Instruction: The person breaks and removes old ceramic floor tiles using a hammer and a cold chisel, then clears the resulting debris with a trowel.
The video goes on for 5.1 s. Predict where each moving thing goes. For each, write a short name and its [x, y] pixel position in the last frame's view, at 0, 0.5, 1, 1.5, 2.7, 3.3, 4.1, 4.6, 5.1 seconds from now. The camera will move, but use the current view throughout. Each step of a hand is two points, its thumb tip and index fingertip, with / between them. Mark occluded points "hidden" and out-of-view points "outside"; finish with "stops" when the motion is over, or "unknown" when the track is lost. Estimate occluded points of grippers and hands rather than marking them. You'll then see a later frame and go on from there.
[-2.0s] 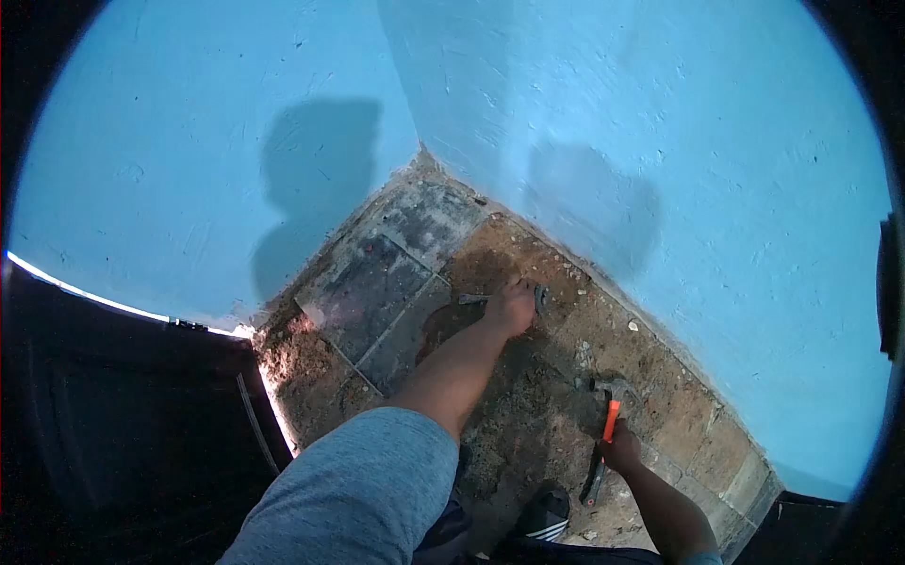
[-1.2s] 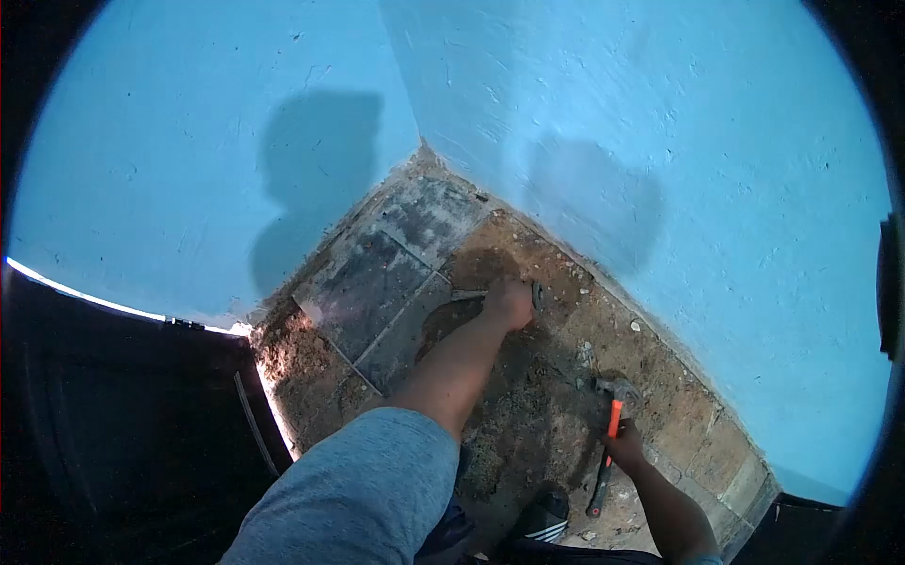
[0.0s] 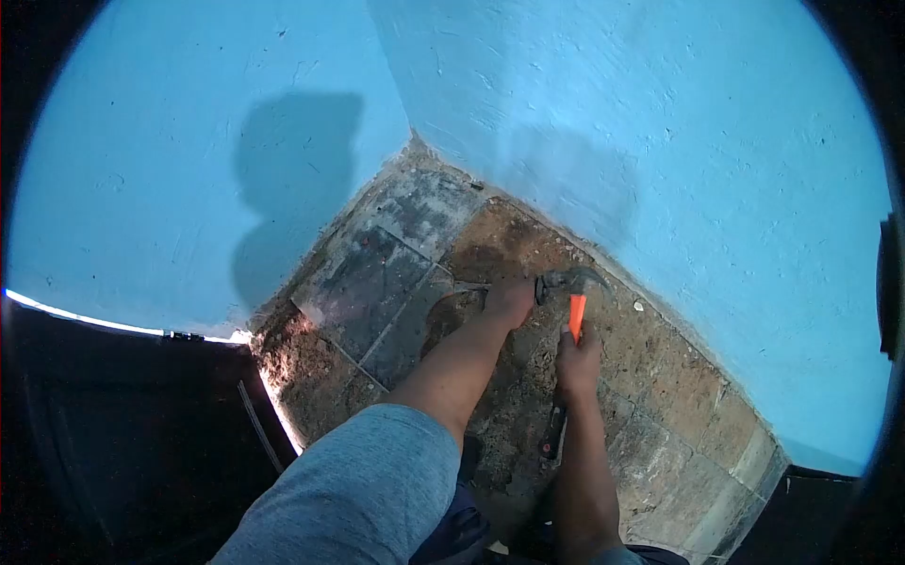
claw hammer with orange and black handle: [571, 349] [665, 345] [597, 364] [616, 362] [586, 354] [570, 366] [599, 368] [614, 364] [642, 359]
cold chisel with round hand guard: [499, 288] [500, 284] [516, 301] [512, 288] [502, 292] [499, 297] [504, 290] stops
left hand: [519, 304]/[523, 281] [524, 300]/[524, 268] [531, 318]/[539, 291] [532, 301]/[530, 275] [521, 302]/[525, 276] [519, 310]/[527, 286] [521, 306]/[530, 278] [520, 304]/[526, 276] [516, 299]/[527, 267]
right hand: [568, 326]/[578, 322] [672, 326]/[668, 326] [605, 333]/[596, 339] [625, 327]/[617, 340] [595, 324]/[583, 336] [574, 336]/[569, 349] [607, 331]/[596, 346] [625, 331]/[614, 344] [659, 339]/[648, 340]

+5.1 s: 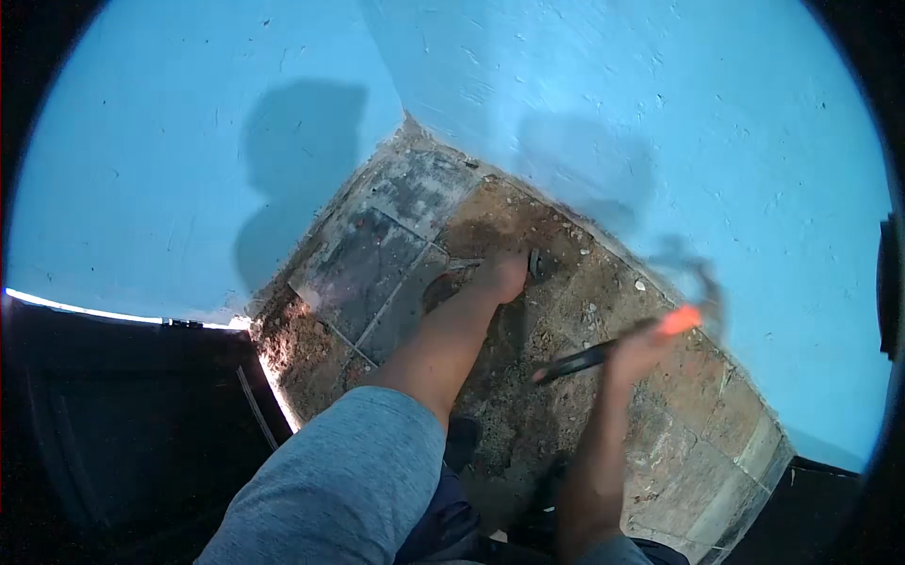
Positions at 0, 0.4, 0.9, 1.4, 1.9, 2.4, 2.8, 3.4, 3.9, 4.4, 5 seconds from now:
claw hammer with orange and black handle: [642, 339] [569, 362] [558, 363] [690, 339] [533, 356] [580, 353] [585, 352] [589, 352] [561, 349] [582, 347] [535, 359]
cold chisel with round hand guard: [496, 264] [496, 267] [494, 266] [495, 261] [435, 263] [522, 292] [482, 272] [479, 275] [481, 277] [484, 266] [484, 266]
left hand: [511, 277]/[523, 244] [516, 286]/[516, 263] [514, 279]/[514, 276] [515, 266]/[516, 261] [459, 269]/[459, 271] [548, 305]/[549, 301] [496, 289]/[501, 276] [492, 291]/[500, 280] [496, 293]/[512, 273] [495, 281]/[511, 254] [496, 287]/[507, 269]
right hand: [659, 318]/[648, 320] [571, 332]/[563, 342] [560, 345]/[554, 350] [709, 325]/[691, 327] [531, 335]/[526, 343] [585, 333]/[576, 346] [591, 330]/[581, 341] [591, 335]/[583, 339] [563, 329]/[554, 336] [587, 325]/[577, 337] [550, 332]/[543, 342]

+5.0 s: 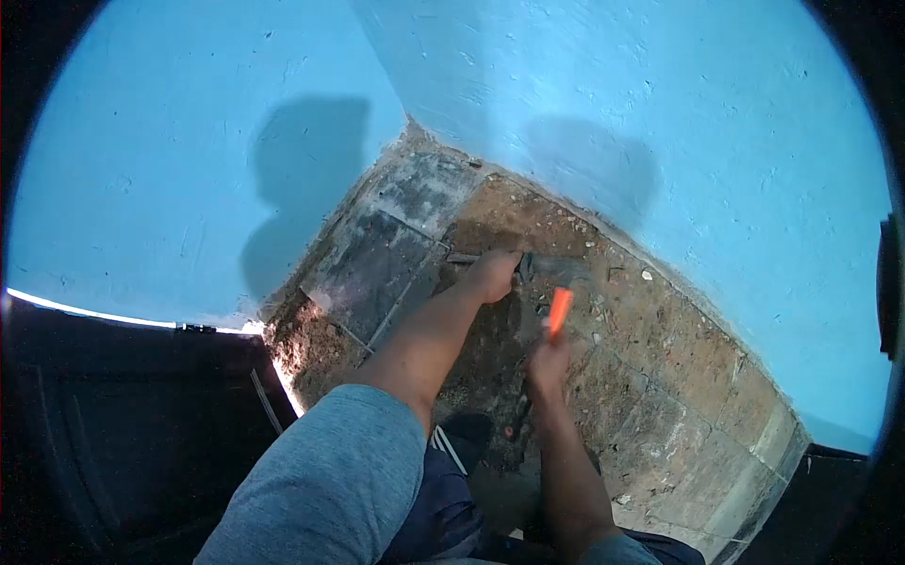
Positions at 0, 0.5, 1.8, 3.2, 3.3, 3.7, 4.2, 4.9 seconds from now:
claw hammer with orange and black handle: [544, 350] [683, 337] [594, 342] [558, 338] [562, 342] [587, 349] [581, 350] [559, 332]
left hand: [503, 281]/[513, 263] [507, 275]/[511, 266] [503, 275]/[504, 267] [505, 294]/[512, 278] [506, 288]/[509, 273] [500, 250]/[499, 236] [512, 273]/[512, 260] [508, 272]/[507, 261]
right hand: [557, 322]/[552, 334] [708, 324]/[684, 322] [604, 320]/[591, 332] [558, 314]/[551, 330] [565, 319]/[555, 334] [591, 323]/[582, 333] [586, 323]/[577, 328] [556, 304]/[560, 307]

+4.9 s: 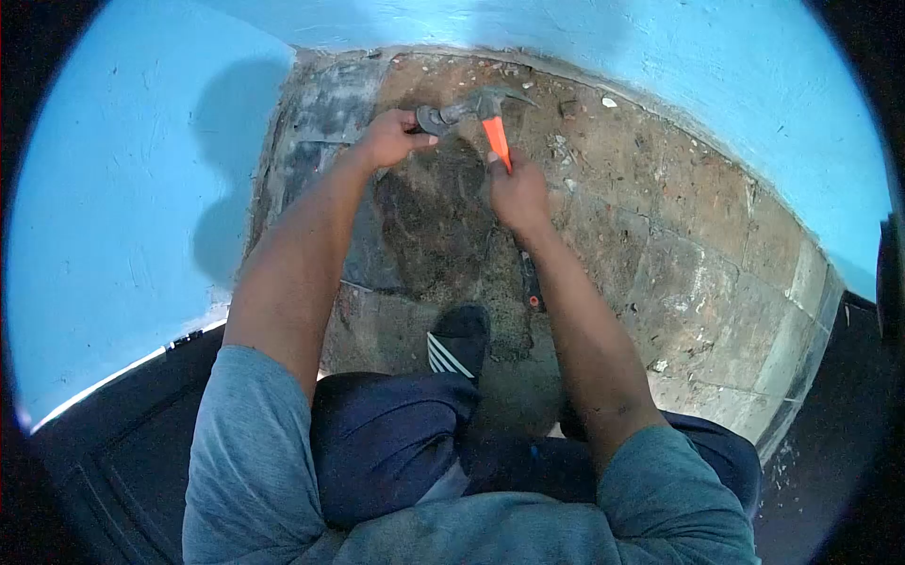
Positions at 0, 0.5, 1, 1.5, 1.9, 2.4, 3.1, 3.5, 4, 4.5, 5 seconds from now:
claw hammer with orange and black handle: [511, 186] [658, 121] [550, 199] [560, 204] [566, 190] [502, 178] [496, 185] [541, 191] [656, 130] [559, 173] [510, 201]
left hand: [434, 142]/[431, 131] [437, 143]/[432, 132] [437, 141]/[432, 130] [443, 126]/[438, 115] [431, 130]/[429, 122] [436, 137]/[435, 128] [434, 136]/[434, 126] [435, 141]/[433, 130] [438, 145]/[435, 133] stops
right hand: [493, 155]/[503, 159] [665, 86]/[655, 96] [545, 164]/[549, 167] [556, 169]/[554, 178] [564, 149]/[562, 159] [485, 139]/[496, 143] [486, 139]/[489, 151] [538, 147]/[530, 165] [662, 87]/[640, 103] [555, 124]/[553, 142] [502, 155]/[506, 168]

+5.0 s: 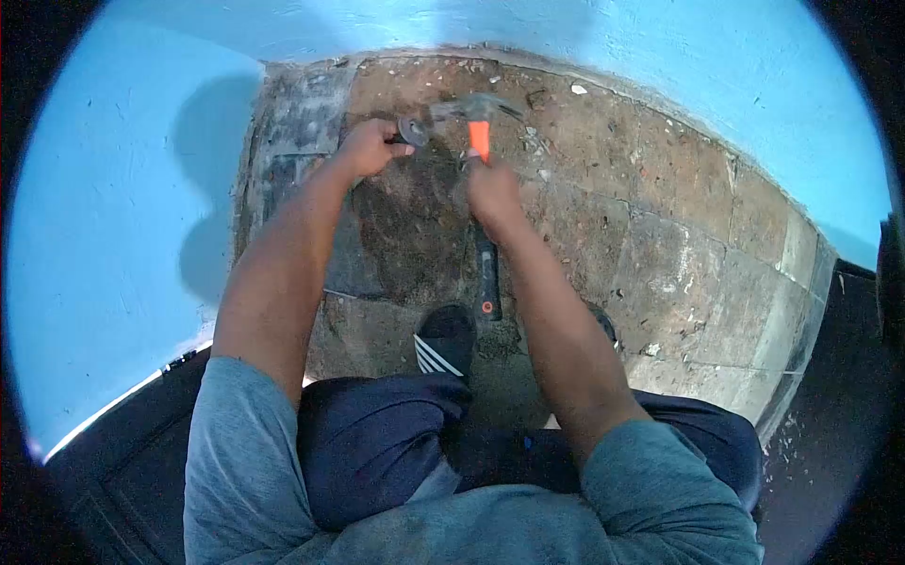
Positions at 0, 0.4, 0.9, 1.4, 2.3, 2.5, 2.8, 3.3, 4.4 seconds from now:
claw hammer with orange and black handle: [482, 198] [558, 187] [557, 186] [610, 151] [488, 215] [486, 231] [515, 204] stops
cold chisel with round hand guard: [387, 145] [387, 150] [386, 155] [391, 160] [381, 166] [381, 166] [369, 161] [319, 144] [346, 136]
left hand: [412, 151]/[410, 141] [413, 150]/[409, 138] [412, 155]/[413, 145] [415, 163]/[414, 151] [409, 173]/[404, 162] [405, 175]/[404, 162] [392, 159]/[388, 150] [335, 134]/[321, 136] [367, 126]/[356, 122]
right hand: [470, 153]/[476, 165] [556, 152]/[551, 166] [558, 146]/[552, 162] [628, 114]/[606, 129] [481, 170]/[489, 183] [476, 190]/[480, 204] [509, 161]/[507, 178] stops

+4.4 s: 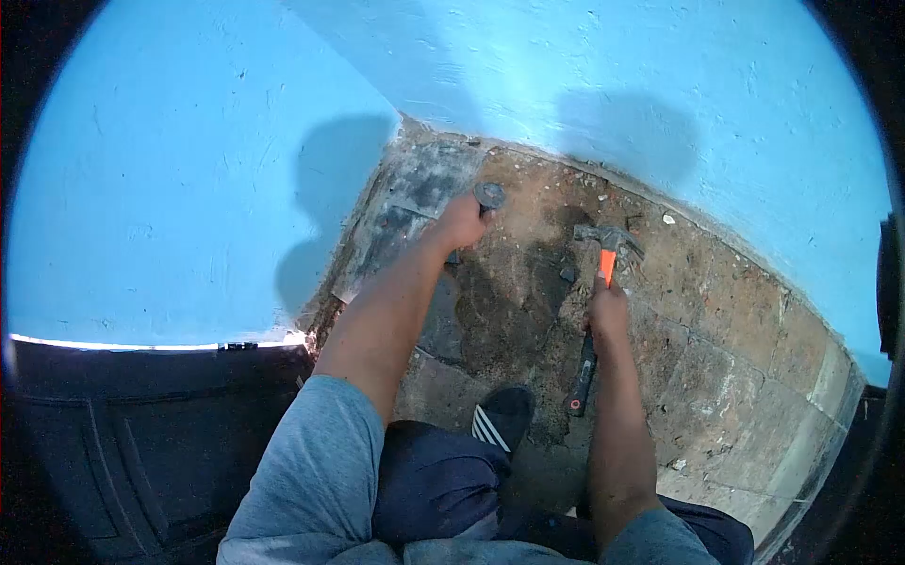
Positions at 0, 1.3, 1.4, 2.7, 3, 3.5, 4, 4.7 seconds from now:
claw hammer with orange and black handle: [598, 309] [615, 307] [615, 303] [613, 281] [589, 299] [665, 247] [595, 314] [644, 285]
cold chisel with round hand guard: [472, 215] [358, 299] [380, 277] [489, 265] [491, 266] [494, 267] [502, 277] [490, 261]
left hand: [493, 213]/[483, 206] [371, 285]/[362, 287] [396, 260]/[390, 258] [521, 259]/[511, 247] [523, 261]/[512, 248] [524, 263]/[515, 257] [535, 274]/[525, 261] [521, 257]/[512, 246]
right hand: [600, 275]/[596, 286] [617, 272]/[611, 288] [612, 268]/[609, 283] [611, 242]/[607, 250] [578, 265]/[580, 276] [672, 210]/[659, 223] [590, 275]/[588, 296] [645, 240]/[638, 258]

